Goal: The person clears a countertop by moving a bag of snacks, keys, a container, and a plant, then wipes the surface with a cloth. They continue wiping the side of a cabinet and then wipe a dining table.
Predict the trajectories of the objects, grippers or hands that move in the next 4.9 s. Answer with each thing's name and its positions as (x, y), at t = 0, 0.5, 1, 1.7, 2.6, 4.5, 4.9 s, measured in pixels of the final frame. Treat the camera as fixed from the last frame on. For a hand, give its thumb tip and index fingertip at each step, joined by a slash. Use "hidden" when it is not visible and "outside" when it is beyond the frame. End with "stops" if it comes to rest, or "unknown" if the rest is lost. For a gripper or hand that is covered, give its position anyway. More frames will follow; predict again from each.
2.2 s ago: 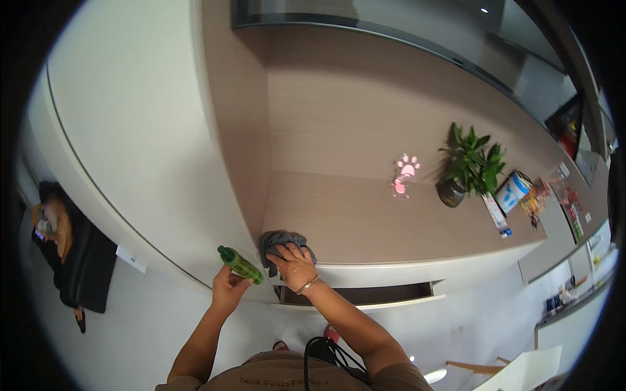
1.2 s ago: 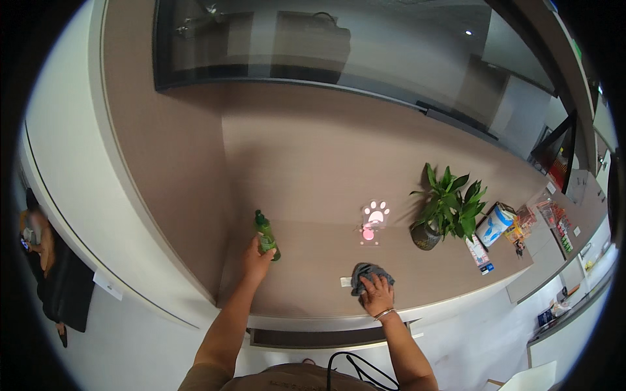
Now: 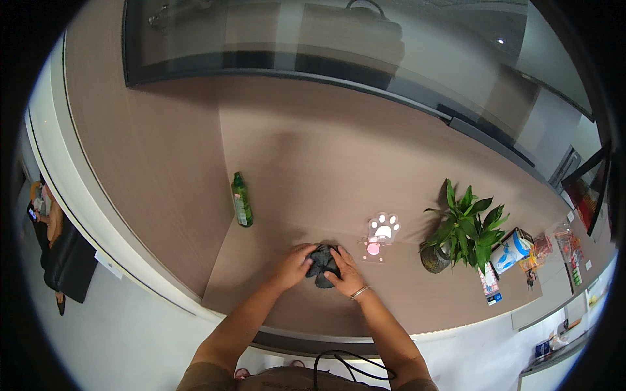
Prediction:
dark gray cleaning cloth: (324, 264) (310, 280) (255, 287) (251, 317) (269, 301) (264, 289) (239, 313)
left hand: (311, 259)/(310, 243) (304, 290)/(305, 274) (248, 304)/(245, 284) (231, 326)/(241, 316) (261, 324)/(259, 303) (250, 310)/(254, 288) (225, 323)/(234, 317)
right hand: (325, 273)/(333, 248) (305, 299)/(314, 275) (254, 304)/(258, 279) (274, 334)/(260, 321) (269, 323)/(275, 299) (260, 311)/(275, 290) (247, 333)/(247, 319)

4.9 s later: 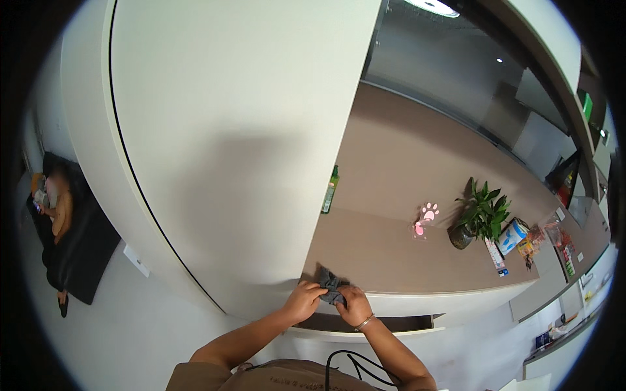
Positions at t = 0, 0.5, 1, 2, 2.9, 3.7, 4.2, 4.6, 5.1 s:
dark gray cleaning cloth: (331, 286) (280, 170) (276, 208) (285, 146) (322, 62) (321, 7) (263, 169) outside outside
left hand: (317, 298)/(326, 291) (260, 196)/(273, 179) (265, 229)/(271, 222) (260, 181)/(275, 163) (283, 88)/(296, 66) (298, 30)/outside (258, 203)/(250, 172) outside (164, 30)/outside
right hand: (337, 303)/(338, 290) (306, 206)/(286, 182) (294, 239)/(282, 219) (313, 194)/(290, 167) (344, 108)/(326, 66) (343, 50)/(322, 4) (287, 195)/(261, 168) outside (191, 23)/outside

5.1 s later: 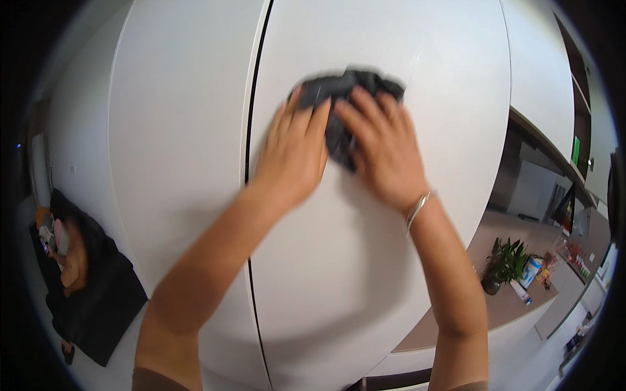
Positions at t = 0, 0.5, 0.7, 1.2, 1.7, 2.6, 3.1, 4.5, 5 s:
dark gray cleaning cloth: (342, 106) (298, 303) (292, 174) (300, 52) (284, 234) (435, 233) (393, 317) (244, 1) (223, 219)
left hand: (316, 137)/(323, 98) (300, 330)/(289, 301) (288, 211)/(275, 172) (286, 84)/(282, 44) (273, 259)/(272, 233) (417, 270)/(424, 238) (371, 331)/(373, 322) (232, 27)/(229, 1) (218, 253)/(210, 213)
right hand: (357, 144)/(343, 106) (312, 321)/(298, 306) (304, 206)/(287, 174) (311, 79)/(297, 44) (294, 263)/(282, 236) (435, 263)/(435, 235) (391, 331)/(391, 319) (251, 23)/outside (226, 250)/(219, 217)

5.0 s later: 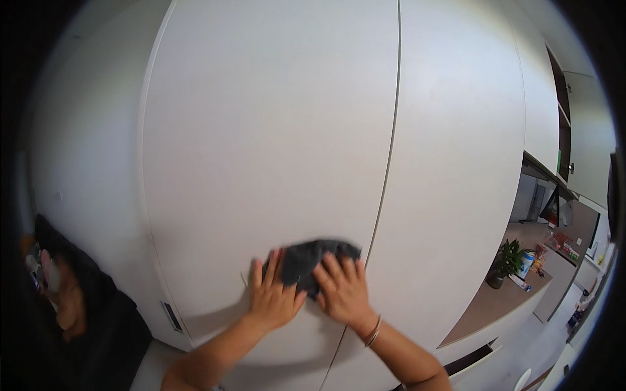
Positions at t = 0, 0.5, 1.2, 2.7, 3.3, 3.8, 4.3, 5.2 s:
dark gray cleaning cloth: (311, 264) (314, 303) (270, 54) (281, 71) (237, 286) (184, 204) (221, 339) (302, 259)
left hand: (302, 297)/(297, 260) (304, 325)/(300, 302) (251, 88)/(248, 52) (272, 102)/(269, 61) (240, 309)/(228, 278) (188, 235)/(174, 205) (221, 351)/(212, 333) (299, 288)/(294, 251)
right hand: (318, 293)/(314, 263) (324, 323)/(317, 302) (277, 83)/(271, 44) (297, 108)/(294, 60) (253, 310)/(241, 286) (193, 233)/(179, 200) (228, 352)/(217, 339) (315, 291)/(308, 258)

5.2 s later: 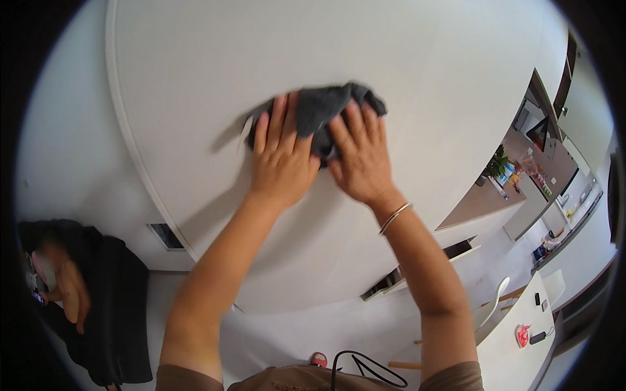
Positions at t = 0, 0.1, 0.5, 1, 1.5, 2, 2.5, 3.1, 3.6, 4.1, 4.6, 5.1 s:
dark gray cleaning cloth: (319, 117) (312, 162) (316, 250) (400, 34) (335, 214) (358, 229) (355, 270) (360, 263) (377, 246) (398, 262) (429, 287) (476, 352)
left hand: (315, 155)/(311, 107) (307, 189)/(301, 152) (306, 261)/(311, 249) (378, 54)/(393, 15) (325, 229)/(327, 208) (342, 247)/(345, 237) (339, 261)/(344, 250) (312, 249)/(324, 235) (374, 276)/(368, 240) (371, 232)/(365, 238) (412, 227)/(412, 241) (463, 371)/(471, 365)
right hand: (334, 156)/(330, 114) (324, 190)/(320, 161) (324, 263)/(324, 252) (409, 63)/(424, 20) (349, 231)/(347, 215) (371, 239)/(367, 228) (379, 249)/(372, 240) (414, 228)/(405, 215) (391, 242)/(380, 217) (427, 270)/(427, 260) (467, 298)/(458, 295) (479, 355)/(476, 353)

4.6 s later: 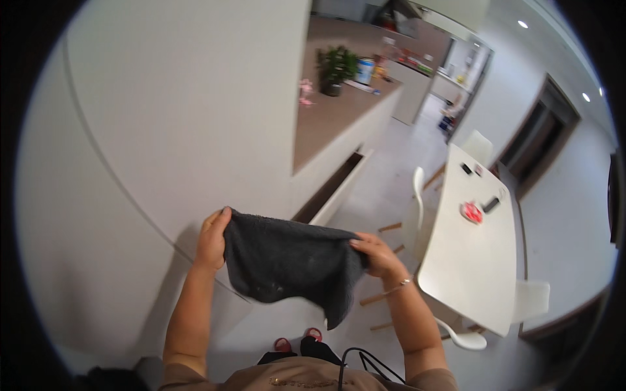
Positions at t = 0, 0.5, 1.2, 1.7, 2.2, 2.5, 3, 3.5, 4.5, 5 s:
dark gray cleaning cloth: (291, 262) (419, 274) (437, 288) (432, 278) (436, 274) (431, 283) (430, 258) (445, 231) (446, 301) (452, 280)
left hand: (227, 212)/(239, 224) (416, 302)/(421, 291) (421, 281)/(425, 266) (428, 286)/(436, 273) (432, 280)/(440, 269) (427, 292)/(436, 279) (427, 265)/(433, 252) (444, 236)/(447, 225) (442, 312)/(448, 298) (450, 286)/(456, 274)
right hand: (353, 243)/(341, 244) (424, 275)/(421, 273) (448, 298)/(453, 292) (431, 289)/(439, 278) (434, 284)/(441, 274) (429, 295)/(437, 284) (429, 267)/(435, 256) (446, 239)/(450, 230) (444, 315)/(449, 301) (450, 291)/(457, 280)

